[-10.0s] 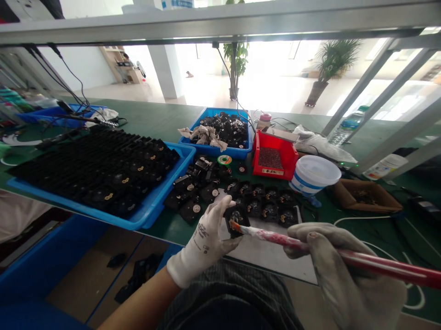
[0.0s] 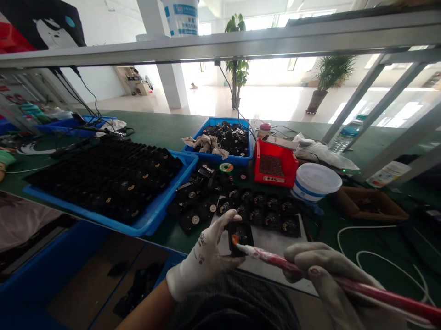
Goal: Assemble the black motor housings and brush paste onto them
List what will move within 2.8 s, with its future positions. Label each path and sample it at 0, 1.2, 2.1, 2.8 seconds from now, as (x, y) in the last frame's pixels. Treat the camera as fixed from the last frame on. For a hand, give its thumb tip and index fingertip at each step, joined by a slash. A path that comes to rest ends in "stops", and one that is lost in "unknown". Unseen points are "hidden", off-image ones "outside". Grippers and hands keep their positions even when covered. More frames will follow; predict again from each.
red-handled paste brush: (334, 283) (429, 173) (406, 198) (333, 278)
black square motor housing: (240, 237) (246, 246) (243, 239) (245, 237)
left hand: (242, 257)/(234, 211) (241, 257)/(245, 222) (242, 253)/(241, 216) (244, 255)/(240, 211)
right hand: (309, 260)/(299, 269) (380, 161)/(377, 174) (394, 182)/(378, 189) (305, 264)/(300, 262)

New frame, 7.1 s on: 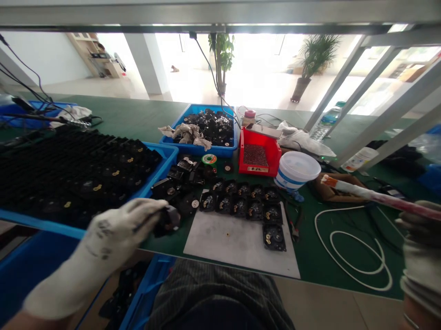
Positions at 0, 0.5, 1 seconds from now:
black square motor housing: (166, 220) (218, 235) (218, 236)
left hand: (168, 219)/(177, 213) (208, 228)/(222, 226) (225, 249)/(215, 215)

